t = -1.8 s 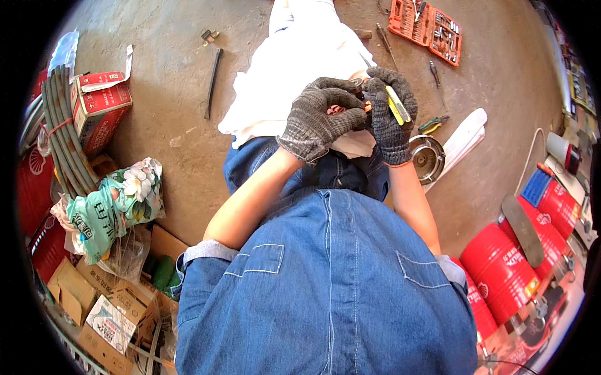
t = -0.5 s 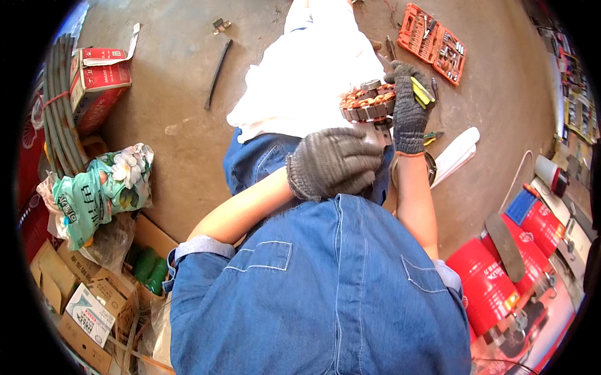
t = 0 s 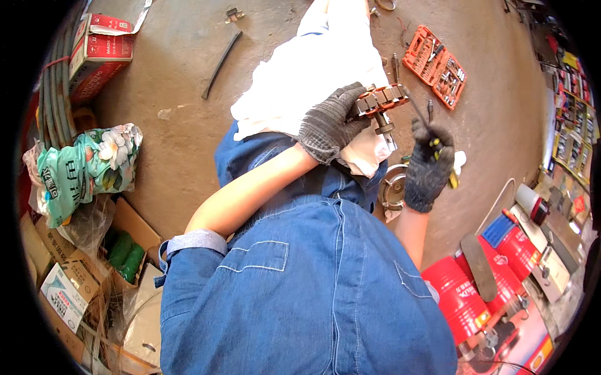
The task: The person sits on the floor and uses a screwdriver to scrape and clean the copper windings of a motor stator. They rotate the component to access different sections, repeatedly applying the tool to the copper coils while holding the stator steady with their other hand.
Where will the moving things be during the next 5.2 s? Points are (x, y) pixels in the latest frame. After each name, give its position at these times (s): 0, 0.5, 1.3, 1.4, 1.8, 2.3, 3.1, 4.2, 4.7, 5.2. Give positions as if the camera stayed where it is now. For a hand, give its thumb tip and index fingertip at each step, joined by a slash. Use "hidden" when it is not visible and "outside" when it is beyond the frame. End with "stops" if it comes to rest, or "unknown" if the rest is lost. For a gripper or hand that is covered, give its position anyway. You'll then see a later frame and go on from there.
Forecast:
motor stator with copper windings: (380, 100) (383, 100) (390, 111) (391, 114) (392, 119) (395, 124) (394, 128) (391, 127) (370, 129) (378, 132)
yellow and black screwdriver: (433, 140) (409, 154) (405, 168) (401, 163) (418, 171) (426, 174) (450, 177) (454, 168) (404, 113) (410, 117)
left hand: (369, 123)/(363, 89) (370, 123)/(365, 89) (374, 131)/(376, 96) (374, 133)/(376, 98) (375, 137)/(382, 104) (379, 139)/(389, 111) (377, 142)/(389, 116) (367, 143)/(381, 118) (357, 143)/(363, 110) (363, 138)/(370, 112)
right hand: (447, 152)/(431, 126) (419, 157)/(403, 139) (407, 169)/(402, 150) (404, 163)/(397, 146) (417, 178)/(417, 152) (437, 168)/(425, 157) (454, 162)/(441, 162) (455, 155)/(454, 148) (389, 113)/(399, 102) (407, 115)/(404, 107)

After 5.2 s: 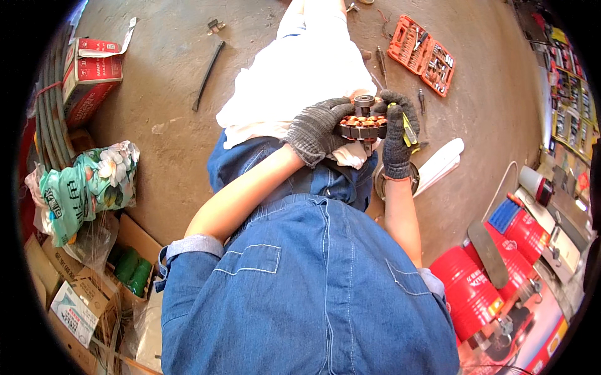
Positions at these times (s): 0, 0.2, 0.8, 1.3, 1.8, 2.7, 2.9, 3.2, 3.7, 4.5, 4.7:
motor stator with copper windings: (363, 126) (367, 128) (343, 122) (332, 112) (323, 99) stops
yellow and black screwdriver: (393, 107) (399, 110) (383, 112) (366, 105) (352, 89) (351, 70) stops
left hand: (349, 133)/(354, 106) (350, 137)/(355, 110) (335, 141)/(323, 107) (329, 127)/(325, 96) (317, 117)/(305, 76) (317, 96)/(298, 72) stops
right hand: (390, 105)/(386, 97) (406, 104)/(388, 102) (379, 104)/(366, 99) (351, 113)/(354, 96) (338, 97)/(344, 80) (335, 74)/(348, 64) stops

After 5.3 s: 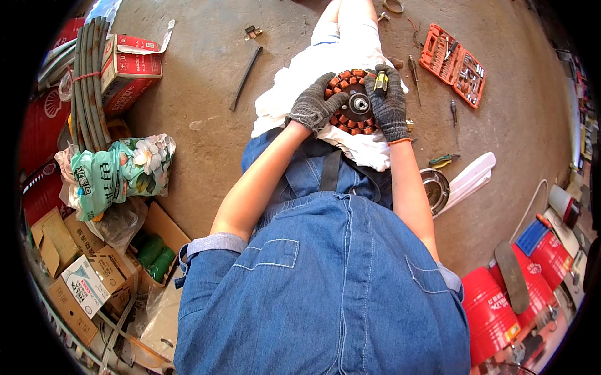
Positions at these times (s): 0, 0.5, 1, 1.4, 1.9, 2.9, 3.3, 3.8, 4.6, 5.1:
motor stator with copper windings: (354, 101) (354, 101) (355, 101) (355, 107) (353, 110) (354, 103) (353, 106) (353, 108) (350, 109) (359, 123)
yellow and black screwdriver: (381, 74) (381, 74) (381, 75) (388, 84) (390, 95) (387, 99) (386, 102) (387, 106) (383, 109) (395, 129)
left hand: (348, 97)/(330, 76) (348, 96)/(329, 76) (347, 97)/(330, 76) (338, 98)/(333, 81) (338, 97)/(334, 88) (336, 99)/(334, 91) (335, 104)/(334, 93) (332, 105)/(332, 94) (334, 121)/(333, 95) (355, 140)/(353, 108)
right hand: (365, 80)/(378, 70) (365, 80)/(378, 70) (365, 81)/(379, 71) (372, 88)/(382, 77) (375, 98)/(382, 87) (368, 103)/(379, 89) (369, 107)/(377, 94) (366, 111)/(379, 96) (362, 113)/(375, 96) (374, 133)/(386, 116)

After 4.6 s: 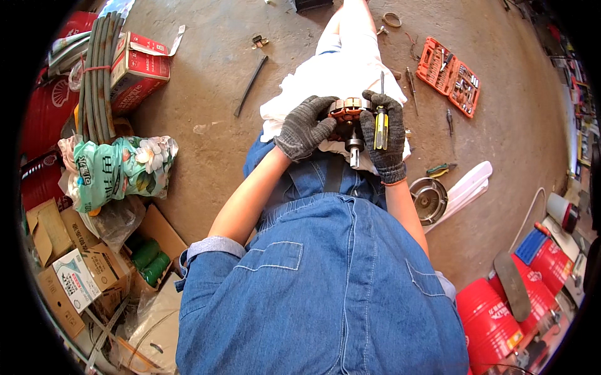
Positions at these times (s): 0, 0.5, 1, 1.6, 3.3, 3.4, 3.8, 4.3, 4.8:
motor stator with copper windings: (350, 112) (359, 124) (366, 131) (366, 134) (373, 157) (374, 157) (374, 160) (376, 156) (373, 153)
yellow and black screwdriver: (381, 111) (393, 129) (401, 133) (401, 135) (404, 143) (404, 143) (410, 146) stops
left hand: (335, 123)/(334, 99) (355, 140)/(353, 110) (365, 147)/(360, 116) (364, 148)/(362, 118) (374, 173)/(383, 124) (375, 173)/(383, 125) (371, 145)/(380, 128) (376, 172)/(390, 137) (374, 171)/(383, 135)
right hand: (362, 115)/(374, 99) (373, 133)/(384, 117) (383, 138)/(393, 121) (382, 141)/(393, 123) (393, 140)/(392, 135) (394, 140)/(393, 134) (400, 140)/(396, 139) (400, 139)/(399, 134) (403, 137)/(398, 132)

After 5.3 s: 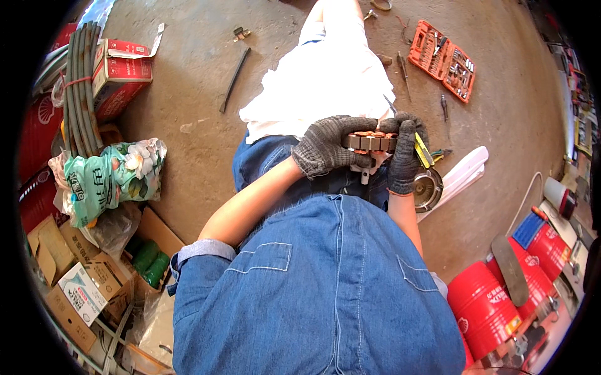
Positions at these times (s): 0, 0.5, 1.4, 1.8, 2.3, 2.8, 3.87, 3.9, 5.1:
motor stator with copper windings: (371, 142) (363, 142) (355, 138) (355, 138) (355, 133) (354, 135) (354, 139) stops
yellow and black screwdriver: (411, 129) (425, 130) (393, 198) (385, 194) (363, 187) (378, 202) (396, 178) (396, 178) (396, 161)
left hand: (368, 163)/(375, 124) (361, 166)/(362, 123) (352, 159)/(351, 119) (351, 156)/(355, 117) (350, 143)/(348, 116) (349, 153)/(353, 119) (356, 165)/(353, 121) (356, 165)/(353, 121) (361, 161)/(354, 127)
right hand: (406, 123)/(397, 118) (447, 145)/(424, 120) (384, 196)/(383, 187) (374, 194)/(374, 186) (345, 194)/(345, 178) (360, 207)/(360, 197) (399, 181)/(385, 166) (398, 180)/(383, 166) (382, 149)/(381, 150)

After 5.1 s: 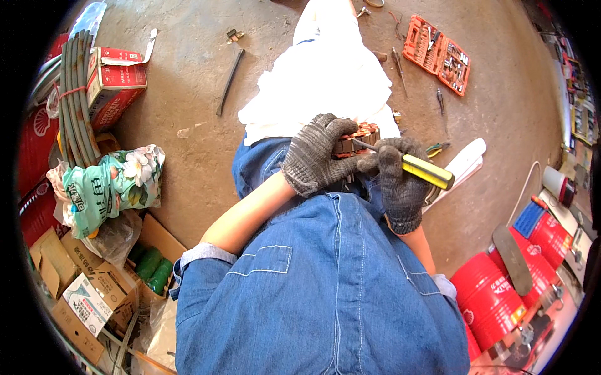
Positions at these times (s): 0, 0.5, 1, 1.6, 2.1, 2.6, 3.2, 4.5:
yellow and black screwdriver: (396, 158) (394, 157) (397, 160) (416, 182) (389, 152) (392, 169) (427, 207) (419, 211)
left hand: (361, 159)/(352, 126) (362, 163)/(349, 105) (365, 163)/(351, 105) (364, 164)/(351, 106) (366, 166)/(357, 110) stops
right hand: (382, 147)/(381, 148) (387, 157)/(389, 145) (386, 154)/(381, 159) (393, 171)/(386, 165) (380, 142)/(377, 145) (374, 163)/(377, 163) (393, 180)/(381, 180) (407, 198)/(380, 188)

